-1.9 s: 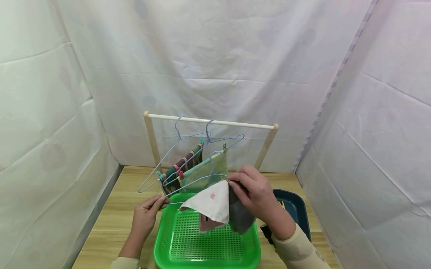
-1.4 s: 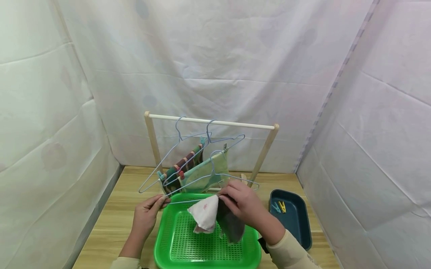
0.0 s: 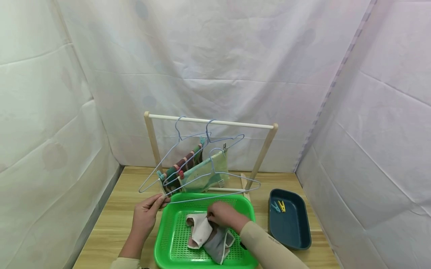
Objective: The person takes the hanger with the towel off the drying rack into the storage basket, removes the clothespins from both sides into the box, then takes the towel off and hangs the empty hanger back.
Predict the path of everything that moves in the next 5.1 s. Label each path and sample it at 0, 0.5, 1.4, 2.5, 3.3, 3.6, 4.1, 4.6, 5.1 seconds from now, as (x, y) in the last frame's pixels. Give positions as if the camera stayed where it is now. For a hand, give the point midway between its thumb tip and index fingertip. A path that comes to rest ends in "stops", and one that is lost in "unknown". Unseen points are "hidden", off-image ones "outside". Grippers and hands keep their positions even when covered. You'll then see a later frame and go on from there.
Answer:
blue wire hanger: (213, 179) (214, 179) (205, 150) (229, 139) (236, 148) (238, 150) stops
left hand: (163, 198) (163, 198) (151, 182) (181, 163) (192, 170) (192, 172) (194, 175) (195, 176) (192, 175)
right hand: (207, 220) (207, 221) (208, 224) (210, 218) (213, 226) (214, 226) (214, 227) (213, 228) (213, 231)

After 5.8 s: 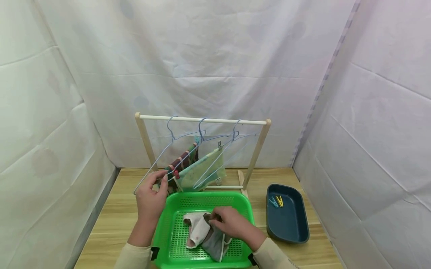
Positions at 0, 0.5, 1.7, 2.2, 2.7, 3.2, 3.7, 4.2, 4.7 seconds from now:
blue wire hanger: (200, 146) (200, 146) (200, 147) (202, 147) (200, 142) (196, 143) (189, 150) (190, 167) (200, 178)
light green towel: (203, 170) (203, 170) (203, 170) (203, 170) (201, 171) (195, 175) (187, 185) (185, 200) (190, 205)
grey clothespin: (220, 145) (220, 145) (220, 145) (220, 145) (221, 144) (221, 146) (215, 156) (217, 176) (224, 190)
red clothespin: (176, 174) (176, 174) (176, 174) (176, 174) (175, 174) (166, 175) (152, 181) (149, 193) (154, 199)
left hand: (165, 175) (160, 181) (164, 182) (163, 181) (161, 179) (148, 179) (133, 184) (129, 195) (136, 199)

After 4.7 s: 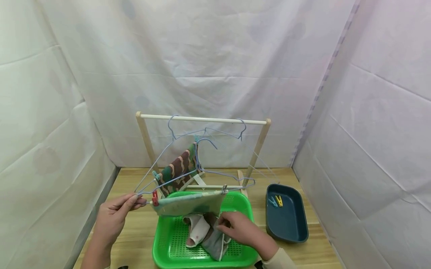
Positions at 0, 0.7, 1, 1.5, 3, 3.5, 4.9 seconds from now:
blue wire hanger: (200, 177) (204, 180) (205, 181) stops
grey clothespin: (224, 189) (229, 193) (230, 195) (231, 197) (232, 199) (233, 198) (245, 198)
red clothespin: (155, 198) (162, 199) stops
left hand: (136, 198) (145, 198) stops
right hand: (216, 231) (229, 203) (229, 197) (229, 199) (229, 201) (230, 203) (235, 199)

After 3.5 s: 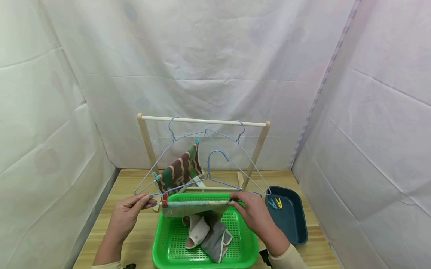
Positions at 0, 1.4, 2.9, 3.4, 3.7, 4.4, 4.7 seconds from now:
grey clothespin: (233, 200) (245, 200) (277, 183) (283, 181) (284, 180) (283, 186) (283, 191)
right hand: (229, 204) (235, 200) (273, 183) (280, 180) (282, 179) (282, 189) (283, 193)

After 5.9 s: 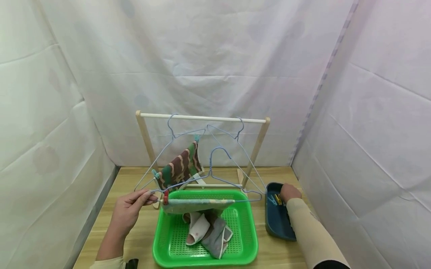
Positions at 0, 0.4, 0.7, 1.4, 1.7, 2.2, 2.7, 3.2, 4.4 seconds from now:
light green towel: (198, 205) (198, 205) (198, 205) (198, 205) (198, 204) (198, 204) (191, 205) (211, 203) (213, 203)
right hand: (285, 197) (285, 197) (283, 198) (286, 187) (286, 175) (256, 174) (199, 197) (169, 197) (161, 200)

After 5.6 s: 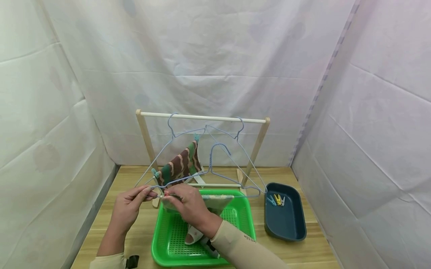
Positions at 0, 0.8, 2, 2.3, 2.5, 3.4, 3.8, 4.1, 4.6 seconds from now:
light green towel: (211, 201) (188, 201) (189, 202) (192, 201) (195, 201) stops
red clothespin: (168, 192) (178, 186) (202, 190) (216, 187) (226, 187) (276, 169) (283, 172) (285, 178) (276, 195)
right hand: (162, 198) (172, 192) (196, 192) (209, 189) (219, 188) (272, 168) (280, 173) (282, 182) (278, 200)

